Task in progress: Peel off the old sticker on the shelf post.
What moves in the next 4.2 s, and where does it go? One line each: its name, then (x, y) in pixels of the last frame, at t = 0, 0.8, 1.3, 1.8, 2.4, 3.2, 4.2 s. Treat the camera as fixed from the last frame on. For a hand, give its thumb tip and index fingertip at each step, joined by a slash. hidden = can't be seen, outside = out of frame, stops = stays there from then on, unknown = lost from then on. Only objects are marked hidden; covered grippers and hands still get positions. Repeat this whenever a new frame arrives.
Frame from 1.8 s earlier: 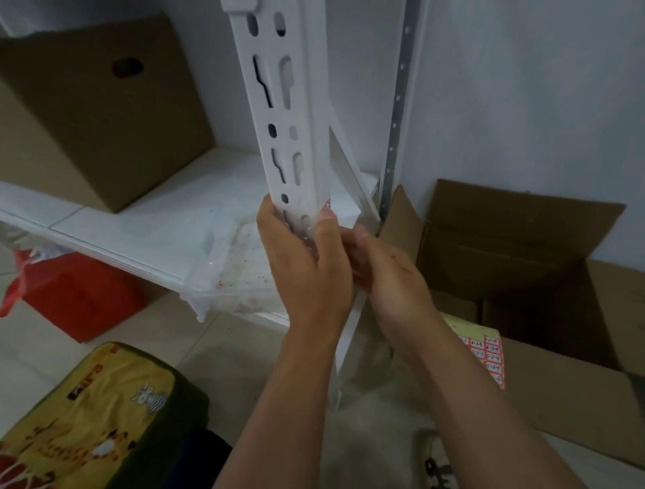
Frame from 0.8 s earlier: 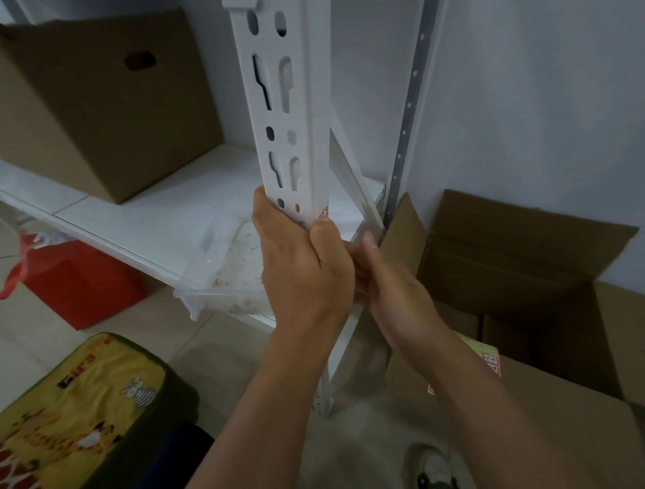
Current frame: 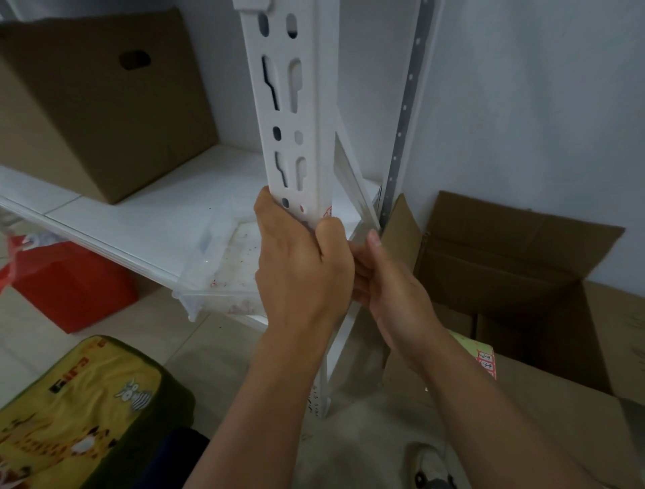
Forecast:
left hand: (328, 217)/(292, 188) (325, 214)/(294, 194) (309, 220)/(288, 194) (313, 232)/(283, 204) (287, 247)/(292, 240) (236, 235)/(238, 275) (321, 223)/(272, 171)

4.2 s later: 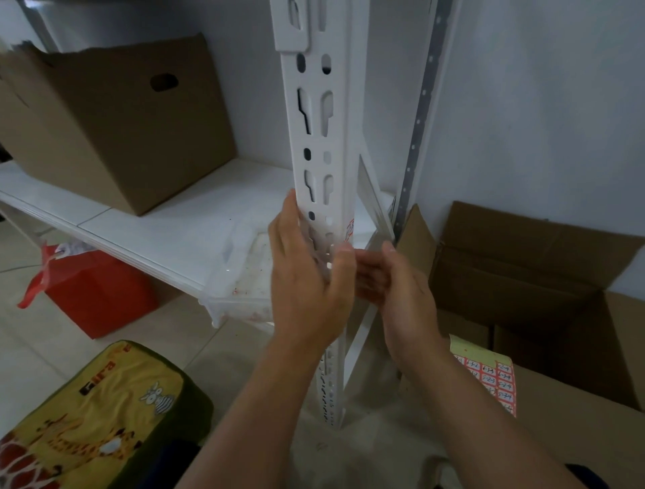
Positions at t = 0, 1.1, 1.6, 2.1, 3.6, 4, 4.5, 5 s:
left hand: (344, 235)/(299, 187) (347, 222)/(303, 188) (347, 230)/(311, 195) (310, 242)/(331, 215) (313, 238)/(327, 215) (314, 240)/(332, 220) stops
right hand: (387, 243)/(347, 254) (388, 243)/(349, 259) (378, 245)/(347, 239) (346, 243)/(343, 245) (341, 248)/(344, 246) (349, 241)/(343, 250) stops

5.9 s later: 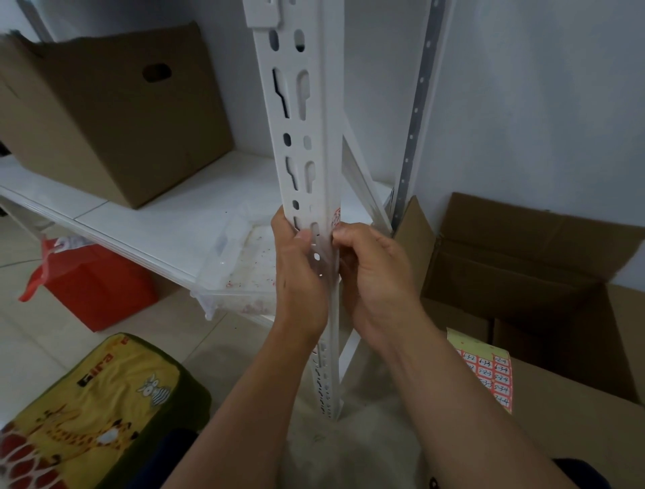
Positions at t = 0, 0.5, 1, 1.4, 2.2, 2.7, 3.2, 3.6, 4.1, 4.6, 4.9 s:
left hand: (304, 230)/(316, 210) (305, 229)/(316, 210) (306, 229)/(316, 209) (306, 229)/(317, 211) (300, 227)/(315, 203) (301, 228)/(315, 207) (301, 232)/(279, 199) (335, 249)/(336, 230) (284, 230)/(310, 252) (256, 220)/(264, 244) (264, 252)/(257, 251)
right hand: (331, 234)/(320, 240) (328, 233)/(318, 234) (326, 235)/(322, 237) (326, 234)/(325, 242) (333, 238)/(338, 232) (331, 233)/(336, 235) (349, 238)/(340, 244) (350, 247)/(334, 253) (325, 245)/(329, 257) (337, 243)/(342, 219) (338, 235)/(338, 219)

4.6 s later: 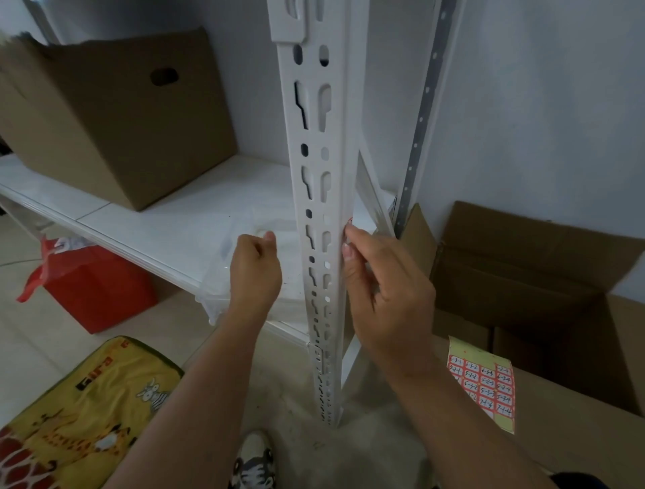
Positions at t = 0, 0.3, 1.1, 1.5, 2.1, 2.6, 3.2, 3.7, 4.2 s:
left hand: (264, 227)/(271, 250) (270, 258)/(263, 257) (303, 223)/(327, 239) (298, 231)/(318, 244) (301, 226)/(327, 236) stops
right hand: (349, 252)/(354, 229) (350, 244)/(351, 228) (355, 236)/(350, 230) (358, 235)/(351, 229) (354, 239)/(351, 230) (357, 237)/(350, 235) stops

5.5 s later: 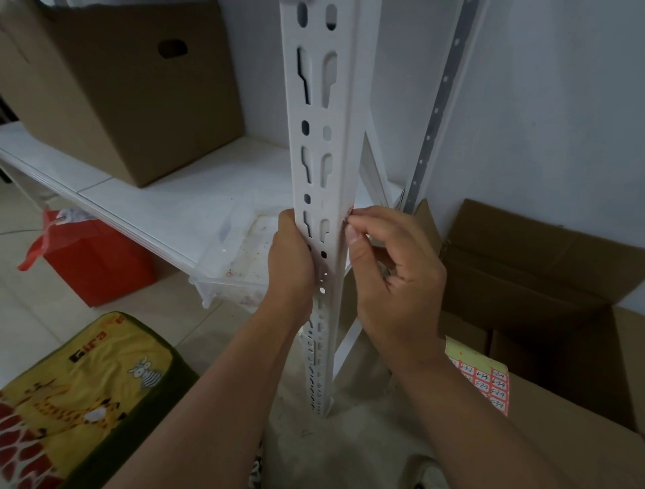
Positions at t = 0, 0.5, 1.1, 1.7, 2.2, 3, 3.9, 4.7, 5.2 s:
left hand: (299, 212)/(330, 220) (295, 212)/(328, 222) (296, 212)/(330, 222) (295, 212)/(327, 225) (296, 215)/(331, 226) (293, 215)/(331, 227) (293, 216)/(323, 231) stops
right hand: (359, 230)/(355, 217) (358, 236)/(351, 227) (358, 234)/(353, 224) (361, 229)/(353, 220) (353, 230)/(353, 214) (352, 230)/(348, 236) (349, 228)/(348, 227) (341, 230)/(347, 228) (342, 230)/(345, 237)

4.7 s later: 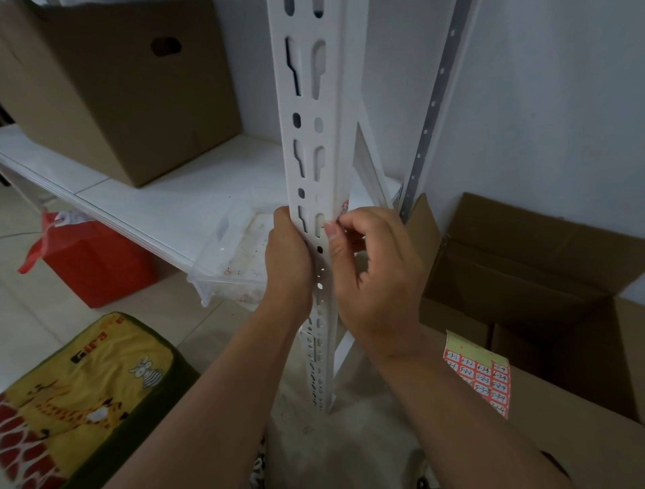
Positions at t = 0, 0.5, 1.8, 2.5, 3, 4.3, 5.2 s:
left hand: (291, 211)/(322, 224) (292, 211)/(322, 224) (278, 217)/(297, 221) (339, 235)/(345, 237) (253, 192)/(272, 237) (263, 254)/(268, 236) (342, 199)/(267, 140)
right hand: (337, 225)/(343, 223) (338, 225)/(340, 232) (353, 239)/(342, 246) (389, 244)/(342, 253) (353, 249)/(347, 219) (333, 259)/(341, 216) (391, 216)/(323, 222)

